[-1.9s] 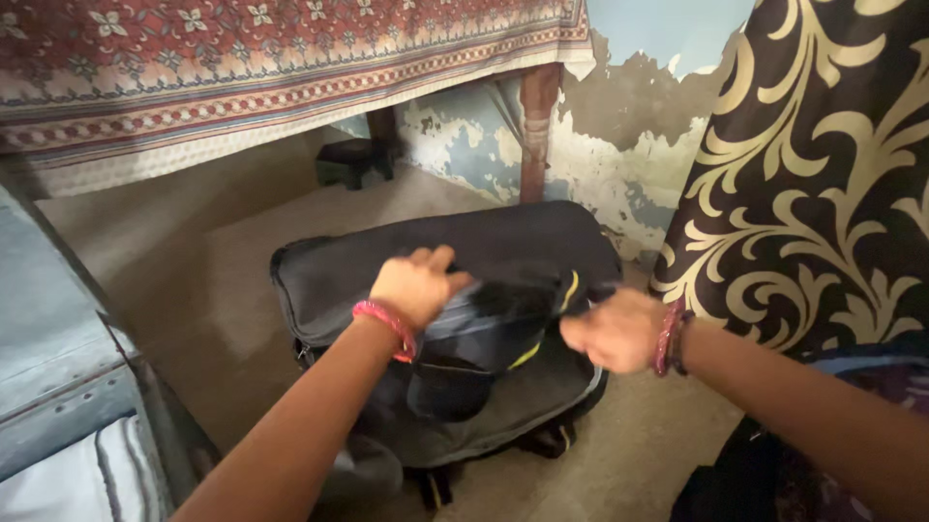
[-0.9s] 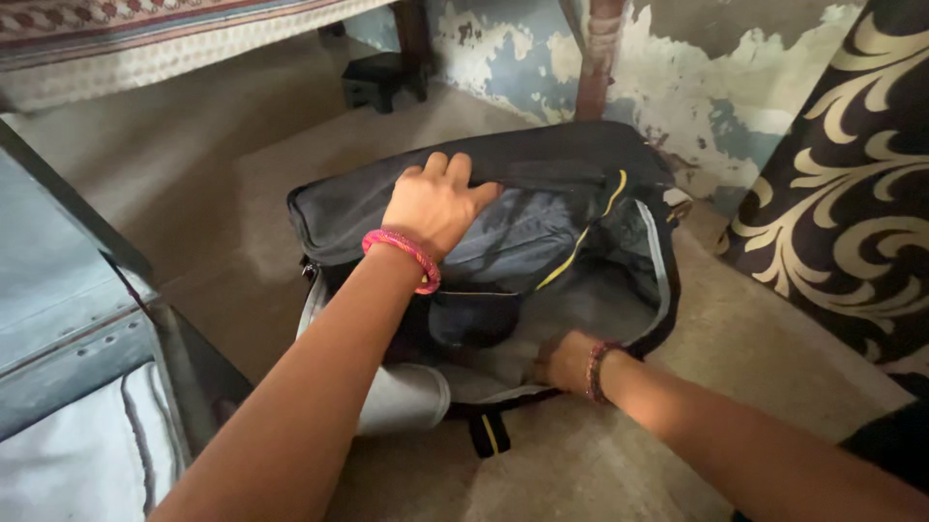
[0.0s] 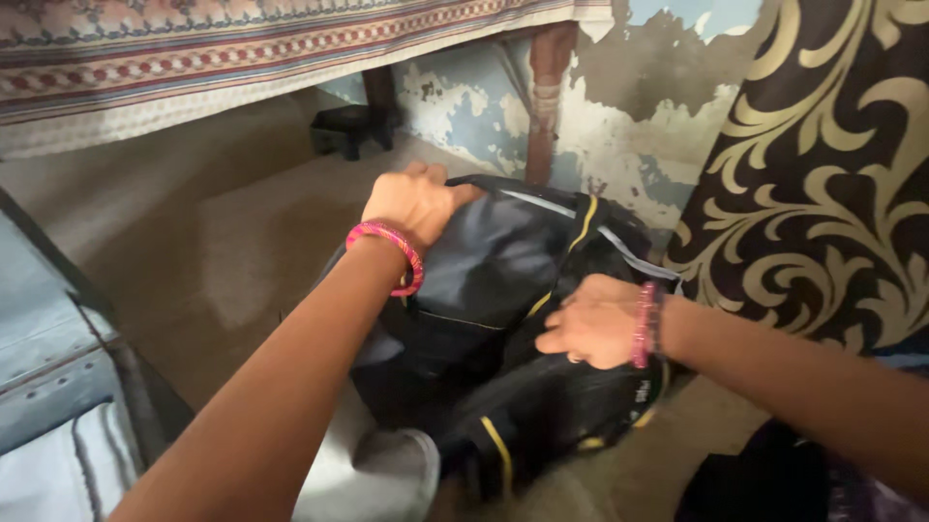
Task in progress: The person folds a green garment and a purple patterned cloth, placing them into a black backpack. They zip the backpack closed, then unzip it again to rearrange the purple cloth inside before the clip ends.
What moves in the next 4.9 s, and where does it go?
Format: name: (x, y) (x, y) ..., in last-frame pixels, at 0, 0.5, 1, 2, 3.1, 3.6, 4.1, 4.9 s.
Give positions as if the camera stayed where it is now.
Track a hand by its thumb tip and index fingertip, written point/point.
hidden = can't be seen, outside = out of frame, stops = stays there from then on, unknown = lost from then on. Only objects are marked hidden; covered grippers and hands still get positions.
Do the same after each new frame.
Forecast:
black duffel bag with yellow trim: (493, 341) (520, 373) (508, 368) (513, 405) (523, 369) (518, 370) stops
left hand: (444, 203)/(476, 191) (434, 245)/(458, 235) (475, 280)/(478, 268) (577, 487)/(595, 484) (543, 423)/(534, 363) (554, 408)/(533, 380) (554, 415)/(534, 391) (552, 414)/(532, 395)
right hand: (577, 362)/(564, 347) (613, 387)/(601, 372) (574, 343)/(567, 330) (580, 320)/(579, 303) (657, 473)/(680, 474) (621, 469)/(624, 475) (640, 453)/(654, 451) (629, 472)/(635, 471)

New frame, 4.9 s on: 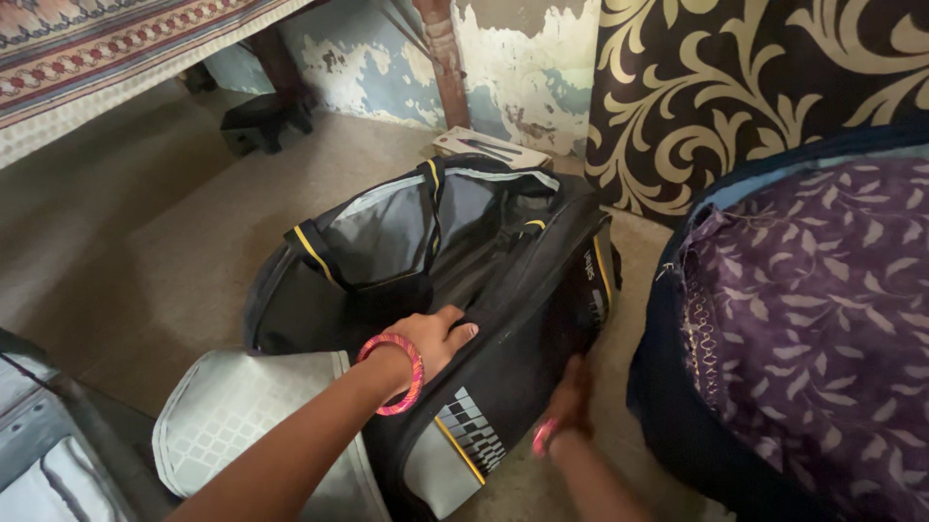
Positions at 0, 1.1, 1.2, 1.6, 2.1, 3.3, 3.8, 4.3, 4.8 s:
black duffel bag with yellow trim: (443, 304) (447, 315) (445, 313) (436, 308) (437, 309) (407, 312) (409, 321) (371, 344) (390, 339)
left hand: (472, 328)/(458, 319) (467, 330)/(447, 331) (470, 326)/(450, 327) (455, 322)/(434, 321) (434, 298)/(428, 306) (383, 331)/(371, 315) (333, 400)/(325, 381) (209, 426)/(227, 411) (177, 427)/(175, 369)
right hand: (574, 363)/(584, 362) (601, 362)/(584, 348) (555, 331)/(551, 321) (478, 211)/(481, 185) (490, 293)/(506, 274) (447, 300)/(430, 288) (361, 387)/(334, 386) (261, 474)/(243, 419) (278, 434)/(161, 443)

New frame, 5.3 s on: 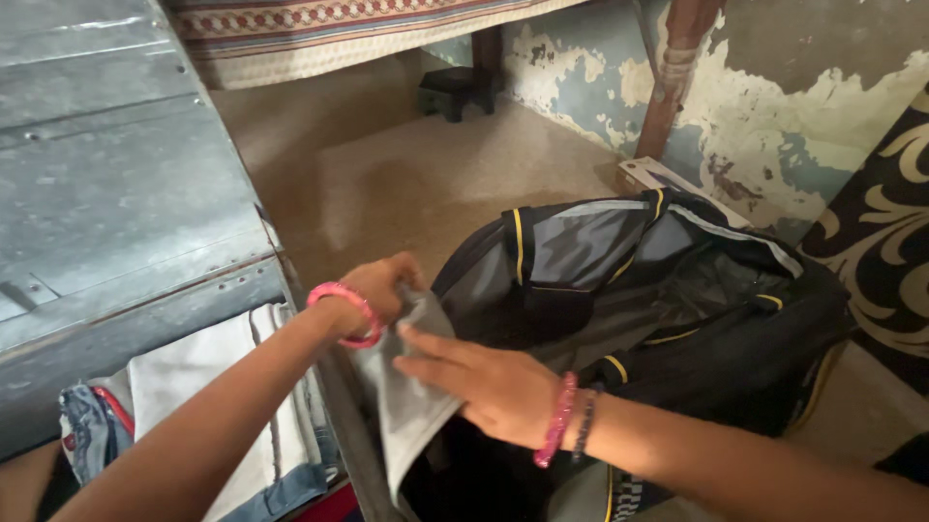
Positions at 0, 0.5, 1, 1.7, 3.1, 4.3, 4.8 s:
black duffel bag with yellow trim: (624, 341) (627, 338) (617, 340) (618, 350) (608, 345) (570, 357) (572, 353)
left hand: (392, 306)/(417, 283) (434, 341)/(453, 318) (418, 382)/(442, 356) (430, 369)/(433, 365) (492, 385)/(497, 380) (467, 248)/(487, 245) (550, 322)/(526, 300)
right hand: (471, 402)/(400, 359) (441, 445)/(389, 415) (467, 414)/(455, 394) (537, 446)/(535, 427) (635, 408)/(637, 365) (679, 349)/(675, 331) (674, 309)/(630, 266)

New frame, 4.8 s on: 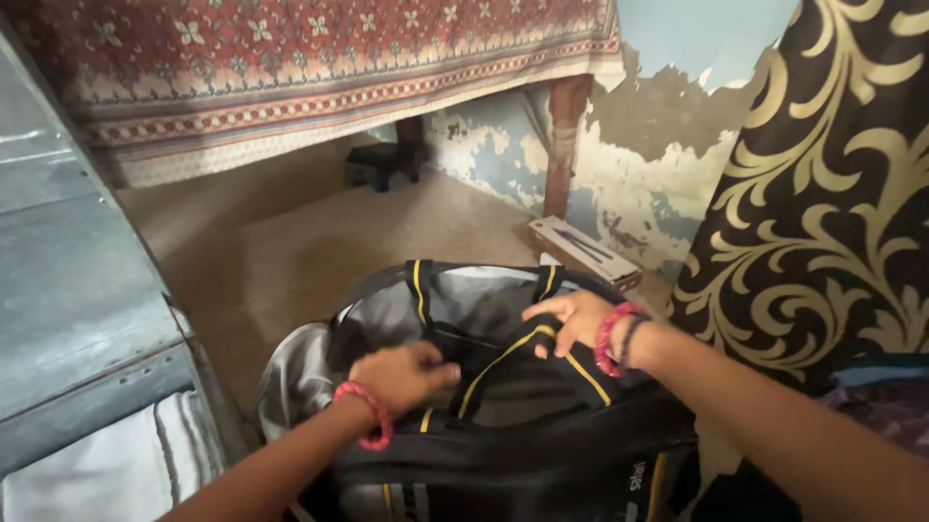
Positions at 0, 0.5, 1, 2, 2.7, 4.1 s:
black duffel bag with yellow trim: (493, 403) (496, 394) (497, 392) (497, 392) (482, 352) (498, 333)
left hand: (449, 379)/(430, 359) (415, 370)/(450, 321) outside (431, 290)/(432, 284) (438, 301)/(431, 302) (430, 285)/(434, 257)
right hand: (560, 354)/(523, 318) (638, 316)/(581, 287) (630, 512)/outside (556, 304)/(540, 302) (539, 309)/(531, 306) (581, 308)/(569, 254)

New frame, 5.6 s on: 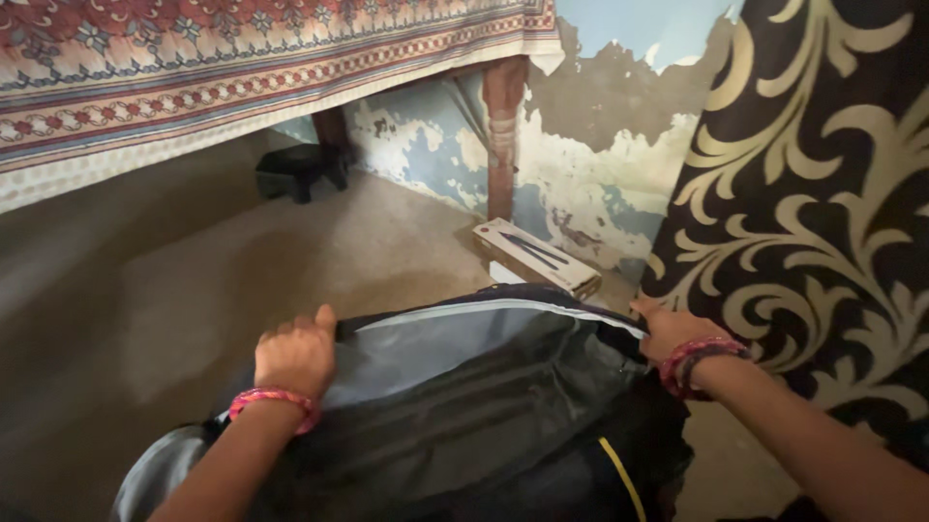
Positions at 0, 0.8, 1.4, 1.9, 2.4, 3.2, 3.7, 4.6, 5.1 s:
black duffel bag with yellow trim: (457, 428) (499, 422) stops
left hand: (319, 335)/(319, 325) (412, 364)/(436, 299) unknown
right hand: (648, 343)/(638, 305) (803, 408)/(763, 359) outside outside outside outside outside outside outside

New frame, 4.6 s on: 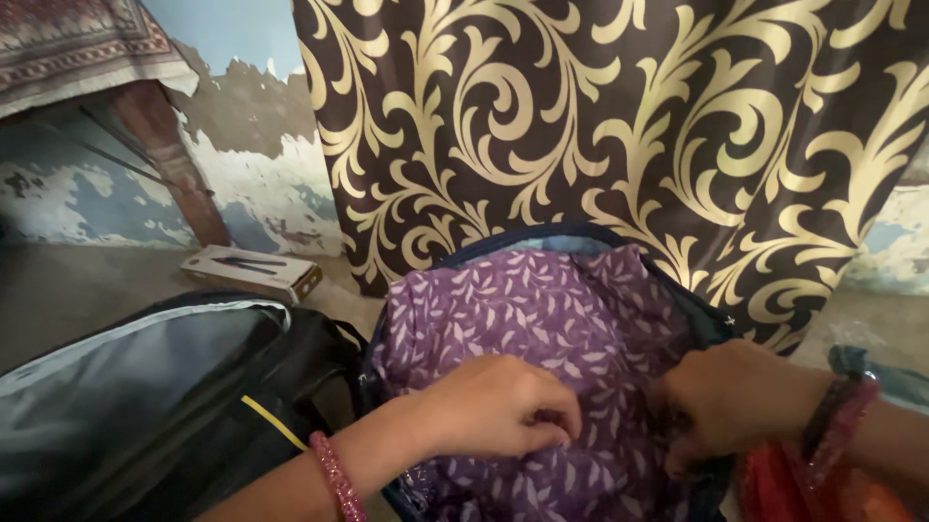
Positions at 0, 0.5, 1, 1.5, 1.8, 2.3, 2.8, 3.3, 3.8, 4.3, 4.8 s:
purple leaf-patterned cloth: (544, 362) (544, 378) (543, 374) (528, 361) (557, 390) (552, 390) (555, 309) (501, 164) (245, 187) (100, 350) (222, 407)
left hand: (559, 442)/(568, 435) (599, 395)/(594, 394) (559, 418)/(565, 400) (593, 359)/(606, 332) (622, 399)/(646, 381) (598, 390)/(615, 376) (571, 364)/(554, 236) (419, 195)/(321, 18) outside outside (135, 414)/(150, 388)
right hand: (685, 471)/(681, 429) (665, 351)/(660, 351) (652, 303)/(644, 270) (624, 456)/(580, 425) (645, 414)/(584, 411) (663, 360)/(641, 350) (614, 229)/(598, 227) (478, 22)/(464, 21) (194, 34)/(188, 35) (103, 262)/(105, 259) (255, 321)/(266, 327)

